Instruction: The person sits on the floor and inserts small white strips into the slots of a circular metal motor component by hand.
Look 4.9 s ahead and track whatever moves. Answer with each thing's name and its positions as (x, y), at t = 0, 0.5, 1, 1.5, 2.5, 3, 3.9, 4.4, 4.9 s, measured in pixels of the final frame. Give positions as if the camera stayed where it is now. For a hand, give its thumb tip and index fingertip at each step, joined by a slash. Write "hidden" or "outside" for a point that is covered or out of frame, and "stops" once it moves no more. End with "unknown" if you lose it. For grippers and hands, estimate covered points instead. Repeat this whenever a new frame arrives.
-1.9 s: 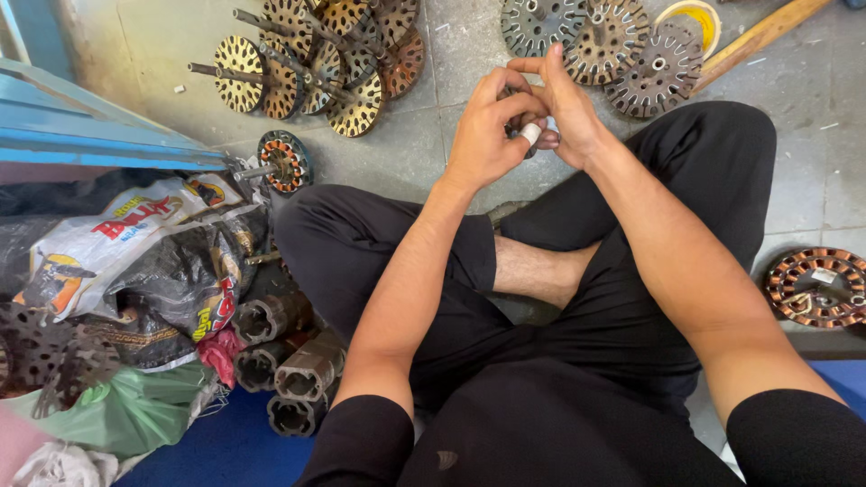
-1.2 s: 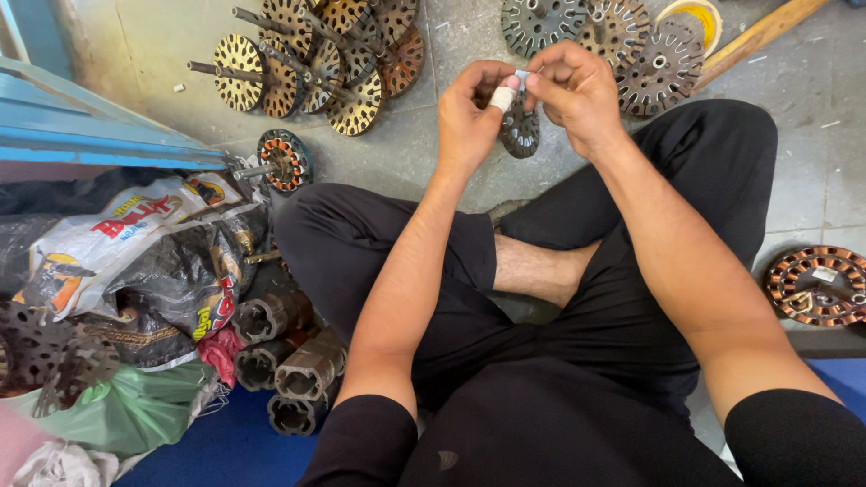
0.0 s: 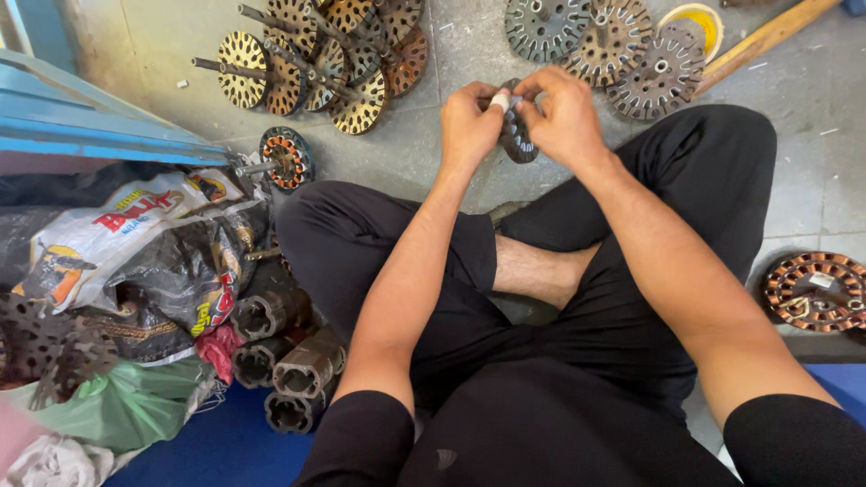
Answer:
small white insulation strip: hidden hidden hidden hidden (537, 92) (527, 82) (520, 89) (509, 108) (511, 109)
bunch of white insulation strips: hidden hidden hidden hidden (556, 107) (554, 102) (552, 92) (536, 101) (544, 104)
left hand: (505, 91)/(500, 92) (491, 100)/(492, 93) (494, 114)/(492, 94) (489, 118)/(491, 93) (526, 97)/(523, 89) (517, 85)/(512, 79) (513, 99)/(511, 94) (496, 97)/(498, 99) (487, 110)/(495, 96)
right hand: (522, 104)/(522, 94) (518, 121)/(523, 88) (519, 112)/(521, 102) (517, 113)/(516, 103) (567, 39)/(524, 76) (534, 83)/(538, 77) (526, 92)/(525, 79) (518, 104)/(516, 96) (520, 107)/(522, 99)

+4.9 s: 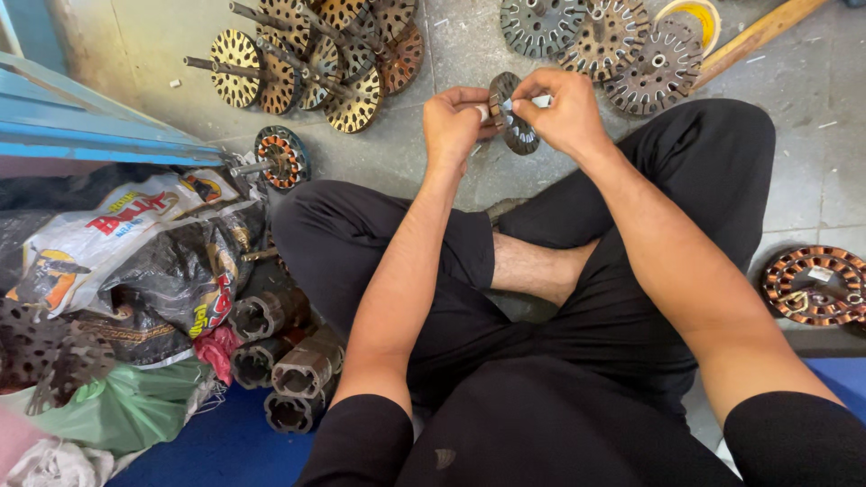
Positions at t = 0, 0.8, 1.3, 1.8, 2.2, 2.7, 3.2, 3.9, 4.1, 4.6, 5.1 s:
small white insulation strip: hidden (526, 84) (512, 81) (514, 88) (519, 81) (514, 95) (509, 107) hidden hidden hidden hidden
left hand: (483, 106)/(492, 93) (515, 91)/(518, 80) (497, 85)/(501, 64) (505, 93)/(502, 90) (503, 84)/(495, 72) (489, 98)/(496, 96) (485, 110)/(491, 91) (520, 122)/(522, 113) (494, 83)/(489, 72) (509, 84)/(507, 78) (505, 104)/(502, 97)
right hand: (517, 103)/(519, 95) (562, 38)/(526, 49) (522, 80)/(524, 74) (516, 93)/(521, 87) (526, 87)/(524, 71) (513, 107)/(511, 101) (516, 113)/(516, 102) (548, 50)/(501, 69) (515, 108)/(518, 65) (524, 81)/(526, 70) (523, 101)/(523, 79)

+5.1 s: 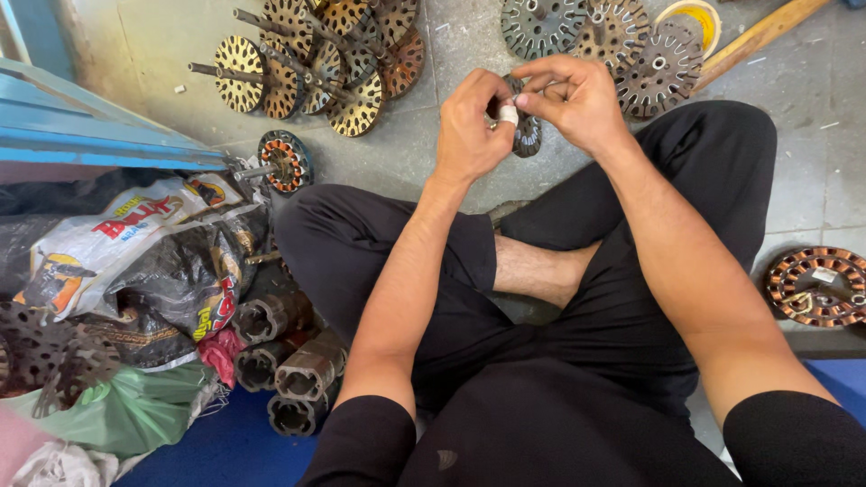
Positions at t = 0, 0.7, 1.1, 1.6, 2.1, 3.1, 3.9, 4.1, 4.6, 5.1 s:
dark slotted metal stator with shaft: (524, 124) (511, 111) (515, 111) (515, 112) (521, 117) (521, 117) (514, 118) (512, 120) (514, 121) (520, 126)
small white insulation strip: hidden hidden hidden hidden hidden (519, 90) (510, 100) (510, 102) (511, 109) hidden
left hand: (506, 107)/(503, 100) (491, 100)/(496, 97) (485, 106)/(492, 94) (486, 114)/(483, 82) (541, 125)/(542, 114) (510, 97)/(511, 92) (499, 90)/(490, 87) (500, 91)/(502, 96) (499, 96)/(499, 96) (544, 128)/(549, 118)
right hand: (524, 104)/(524, 82) (518, 107)/(515, 100) (518, 107)/(518, 96) (508, 101)/(510, 95) (568, 36)/(508, 66) (526, 89)/(529, 89) (518, 100)/(519, 92) (519, 106)/(518, 101) (520, 113)/(522, 105) (570, 38)/(514, 66)

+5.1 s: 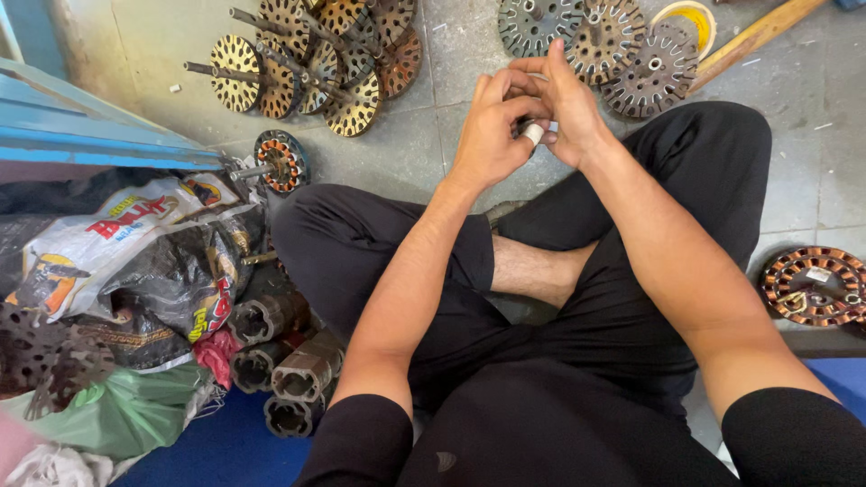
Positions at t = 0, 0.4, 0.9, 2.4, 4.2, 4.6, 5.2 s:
dark slotted metal stator with shaft: (520, 127) (520, 127) (520, 127) (507, 107) (518, 110) stops
small white insulation strip: hidden (501, 90) (518, 79) (505, 101) hidden hidden hidden
left hand: (542, 128)/(546, 118) (489, 90)/(488, 68) (508, 89)/(508, 81) (486, 101)/(491, 98) (482, 79)/(469, 76) (490, 75)/(486, 68) (497, 74)/(495, 65)
right hand: (567, 39)/(511, 66) (511, 103)/(514, 93) (528, 74)/(528, 72) (513, 110)/(510, 79) unknown

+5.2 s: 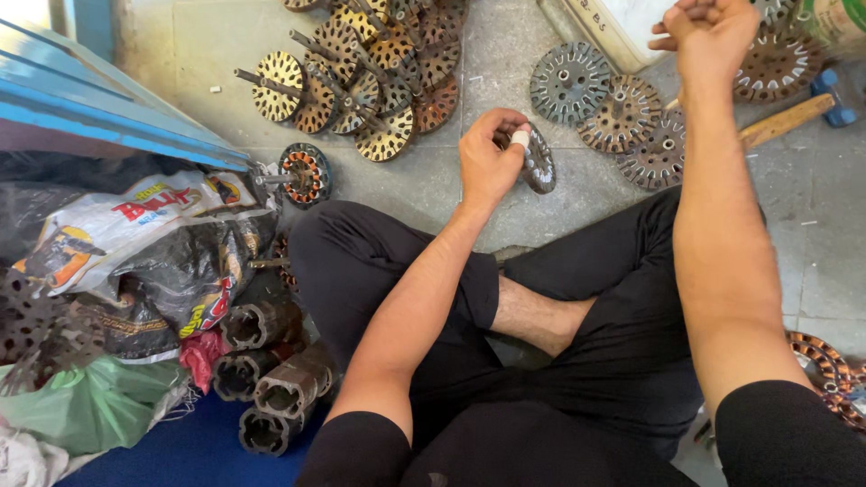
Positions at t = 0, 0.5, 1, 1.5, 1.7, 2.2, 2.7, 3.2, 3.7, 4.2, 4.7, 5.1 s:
small white insulation strip: hidden (559, 141) (541, 132) (543, 129) (541, 137) (540, 130) (539, 128) (529, 145) (530, 139) hidden hidden hidden
bunch of white insulation strips: hidden hidden hidden (568, 128) (565, 133) (565, 134) (562, 134) (558, 137) (553, 139) (549, 150) (558, 153) hidden
left hand: (523, 129)/(523, 120) (550, 141)/(554, 132) (532, 126)/(539, 121) (535, 136)/(535, 126) (534, 144)/(533, 139) (529, 139)/(530, 130) (527, 132)/(531, 123) (518, 145)/(523, 139) (506, 140)/(503, 121) (509, 152)/(512, 134) (504, 162)/(512, 136) (504, 159)/(509, 131)
right hand: (666, 12)/outside (573, 136)/(574, 118) (548, 139)/(546, 129) (550, 132)/(551, 125) (545, 142)/(546, 136) (543, 139)/(543, 124) (542, 133)/(545, 122) (533, 144)/(538, 142) (534, 145)/(533, 131) (535, 156)/(535, 140) stops

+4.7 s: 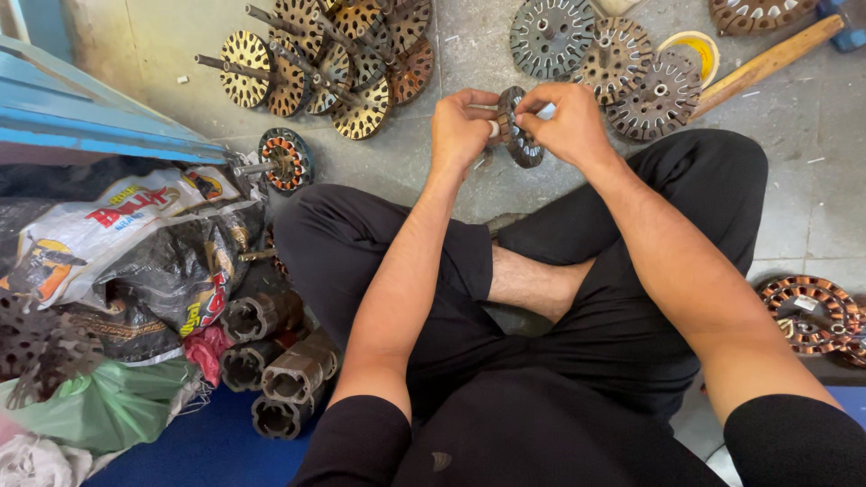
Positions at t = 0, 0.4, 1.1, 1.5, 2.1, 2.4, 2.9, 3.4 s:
small white insulation strip: hidden hidden (526, 89) (528, 92) (522, 106) (527, 94) (522, 114) hidden
left hand: (490, 127)/(497, 98) (490, 123)/(493, 93) (520, 101)/(518, 92) (523, 103)/(523, 94) (515, 110)/(515, 107) (512, 109)/(511, 96) (512, 109)/(505, 111) (499, 106)/(503, 102)
right hand: (520, 118)/(518, 111) (526, 118)/(517, 106) (538, 90)/(539, 82) (536, 90)/(536, 85) (528, 106)/(530, 100) (532, 99)/(529, 87) (528, 119)/(527, 108) (527, 118)/(530, 104)

